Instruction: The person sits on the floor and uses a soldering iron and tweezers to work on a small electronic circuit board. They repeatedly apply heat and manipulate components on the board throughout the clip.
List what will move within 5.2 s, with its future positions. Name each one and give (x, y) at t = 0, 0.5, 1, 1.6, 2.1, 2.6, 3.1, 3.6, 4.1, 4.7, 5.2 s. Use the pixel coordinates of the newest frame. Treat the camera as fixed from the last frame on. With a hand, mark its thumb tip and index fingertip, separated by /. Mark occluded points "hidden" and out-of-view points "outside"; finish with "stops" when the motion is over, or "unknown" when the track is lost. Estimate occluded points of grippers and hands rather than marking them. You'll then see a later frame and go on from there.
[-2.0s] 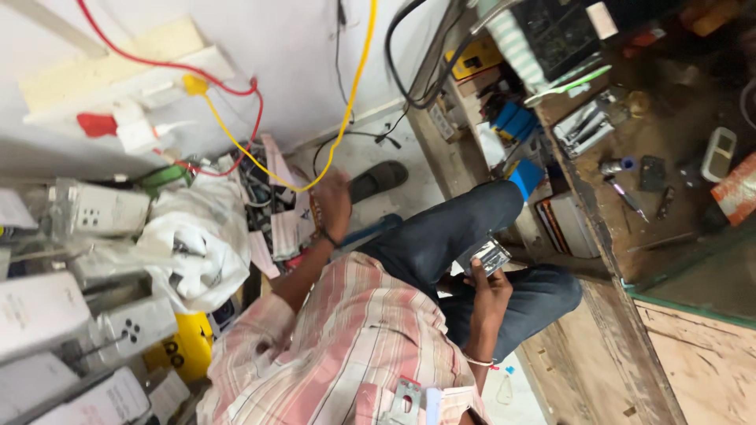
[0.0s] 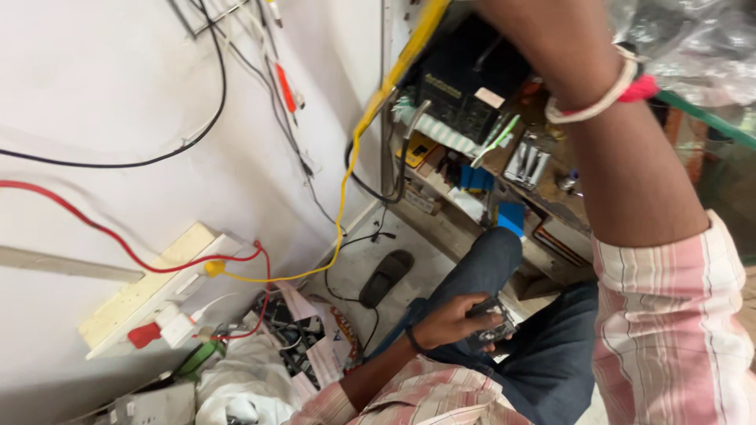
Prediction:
yellow soldering iron: hidden (695, 321) (728, 375) (719, 332) (713, 375) outside outside outside outside (751, 386) (743, 387)
small black circuit board: (490, 322) (479, 400) (529, 270) (497, 247) (508, 250) (542, 276) (566, 289) (595, 278) (623, 273) (614, 291) (609, 277)
left hand: (500, 322)/(504, 326) outside/(495, 398) (529, 263)/(540, 255) (491, 234)/(499, 232) (500, 236)/(512, 235) (536, 260)/(549, 263) (564, 269)/(574, 275) (577, 257)/(603, 260) (604, 250)/(638, 251) (588, 271)/(625, 276) (591, 265)/(617, 263)

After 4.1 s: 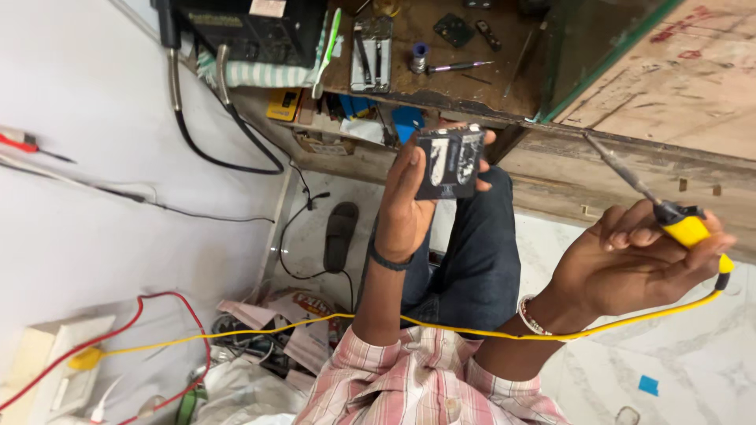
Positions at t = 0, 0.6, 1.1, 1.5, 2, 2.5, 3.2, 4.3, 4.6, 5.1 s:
yellow soldering iron: (669, 213) (636, 210) (633, 211) (626, 212) (620, 210) (607, 197) (539, 187) (542, 177) (523, 187) (520, 171)
small black circuit board: (449, 163) (442, 193) (435, 178) (444, 187) (443, 196) (450, 202) (466, 219) (467, 220) (465, 224) (468, 219)
left hand: (413, 149)/(459, 127) (401, 186)/(452, 166) (403, 177)/(444, 152) (419, 181)/(451, 157) (433, 189)/(452, 167) (444, 196)/(462, 182) (467, 214)/(483, 205) (475, 218)/(481, 211) (484, 225)/(480, 216) (486, 221)/(483, 215)
right hand: (728, 257)/(680, 227) (698, 239)/(653, 216) (695, 242)/(648, 221) (694, 245)/(647, 220) (684, 243)/(638, 224) (654, 229)/(633, 216) (530, 219)/(554, 222) (508, 218)/(541, 220) (500, 216)/(527, 226) (501, 209)/(525, 216)

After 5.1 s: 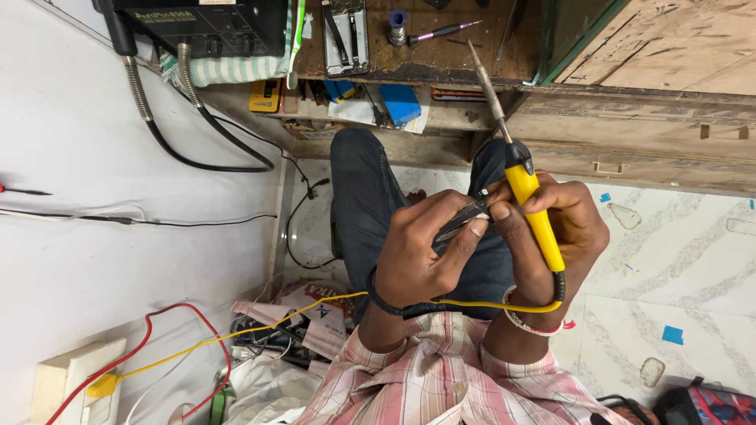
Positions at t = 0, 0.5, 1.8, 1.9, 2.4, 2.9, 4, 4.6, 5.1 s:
yellow soldering iron: (517, 159) (517, 161) (542, 184) (541, 184) (536, 171) (547, 173) (602, 191) (658, 158) (650, 148)
small black circuit board: (463, 220) (455, 220) (457, 232) (458, 232) (460, 233) (462, 231) (491, 252) (429, 187) (430, 170)
left hand: (483, 222)/(479, 214) (471, 219)/(469, 211) (462, 224)/(470, 212) (464, 224)/(472, 212) (464, 227)/(474, 214) (473, 228)/(481, 213) (499, 245)/(507, 225) (422, 170)/(436, 149) (410, 157)/(433, 138)
right hand: (499, 205)/(527, 211) (500, 200)/(532, 207) (519, 227)/(555, 238) (519, 229)/(555, 239) (516, 228)/(552, 224) (515, 221)/(555, 228) (570, 253)/(601, 236) (670, 229)/(653, 183) (655, 199)/(650, 170)

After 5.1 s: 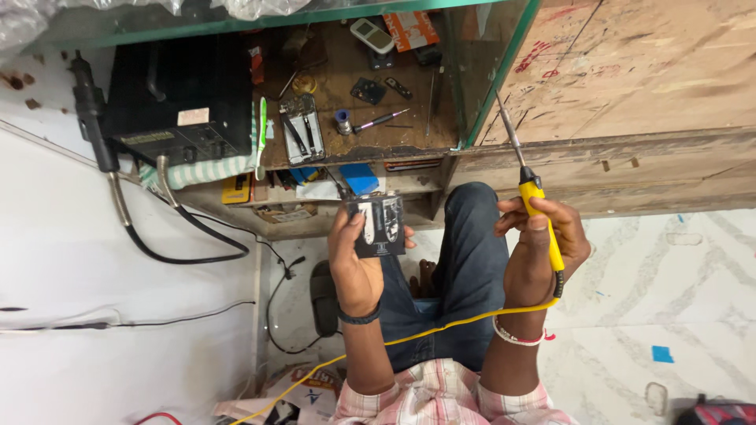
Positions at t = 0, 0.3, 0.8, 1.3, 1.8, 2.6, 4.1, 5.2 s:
yellow soldering iron: (529, 183) (528, 185) (490, 184) (473, 192) (469, 189) (479, 188) (477, 189) (555, 351)
small black circuit board: (378, 226) (398, 219) (414, 225) (432, 235) (427, 237) (435, 236) (421, 240) (379, 232)
left hand: (360, 217)/(377, 200) (396, 223)/(400, 198) (408, 217)/(420, 206) (423, 219)/(432, 219) (420, 224)/(429, 222) (432, 229)/(436, 220) (417, 234)/(420, 222) (369, 226)/(373, 217)
right hand: (542, 218)/(536, 198) (537, 220)/(535, 208) (486, 212)/(495, 203) (458, 228)/(474, 213) (454, 227)/(470, 212) (462, 227)/(479, 210) (465, 226)/(479, 210) (651, 370)/(587, 330)

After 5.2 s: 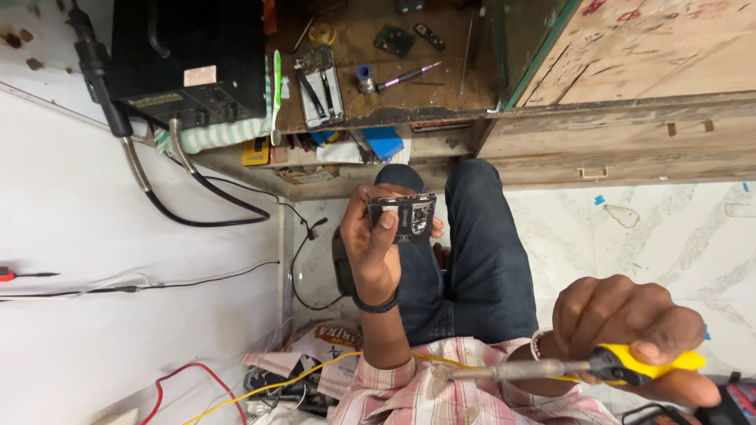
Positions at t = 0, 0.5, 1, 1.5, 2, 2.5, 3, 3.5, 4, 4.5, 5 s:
yellow soldering iron: (602, 366) (608, 397) (524, 172) (451, 162) (408, 165) (381, 159) (367, 162) (385, 163) stops
small black circuit board: (403, 218) (412, 218) (421, 208) (403, 185) (375, 191) (354, 181) (336, 181) (352, 181) (363, 183) stops
thin dark metal blade tool: (474, 42) (474, 42) (474, 42) (474, 42) (474, 42) (474, 42) (457, 53) (438, 64) (418, 123) (426, 124) (431, 121)
left hand: (391, 213)/(395, 199) (405, 216)/(411, 197) (419, 218)/(436, 181) (436, 190)/(432, 162) (404, 193)/(402, 178) (376, 181)/(381, 171) (361, 178)/(360, 167) (376, 183)/(371, 170) stops
right hand: (723, 402)/(647, 351) (727, 411)/(651, 375) (551, 241)/(560, 213) (441, 215)/(479, 218) (401, 209)/(416, 207) (461, 108)/(453, 88) (460, 49)/(469, 22) (445, 83)/(453, 77) (436, 126)/(439, 123) (432, 121)/(434, 123) (437, 113)/(442, 114)

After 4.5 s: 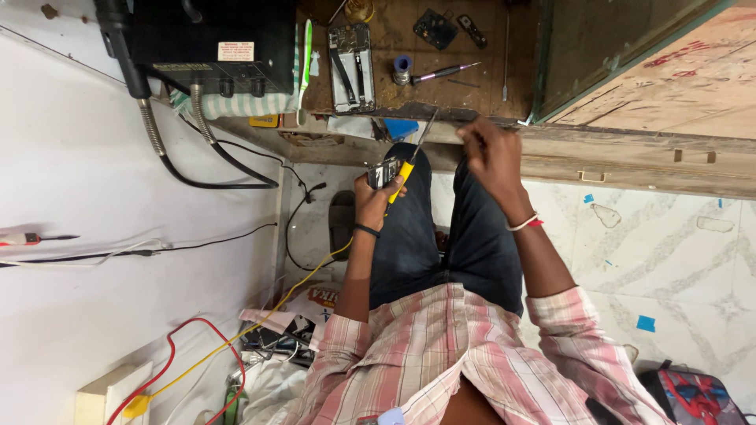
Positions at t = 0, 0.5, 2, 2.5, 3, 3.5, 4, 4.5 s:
yellow soldering iron: (411, 161) (410, 161) (410, 161) (411, 163) (393, 182) (394, 193) stops
small black circuit board: (382, 174) (381, 172) (378, 172) (379, 173) (359, 187) (357, 197) stops
thin dark metal blade tool: (461, 132) (466, 130) (470, 128) (478, 103) (492, 119) (483, 141) (468, 133) (452, 135)
left hand: (401, 177)/(400, 169) (400, 178)/(398, 165) (396, 175)/(398, 162) (395, 178)/(398, 166) (378, 197)/(377, 179) (378, 208)/(376, 190) stops
right hand: (467, 130)/(469, 132) (473, 123)/(478, 125) (473, 127)/(475, 131) (491, 122)/(491, 124) (490, 143)/(491, 145) (493, 145)/(491, 144) (499, 144)/(490, 143) (462, 141)/(456, 140)

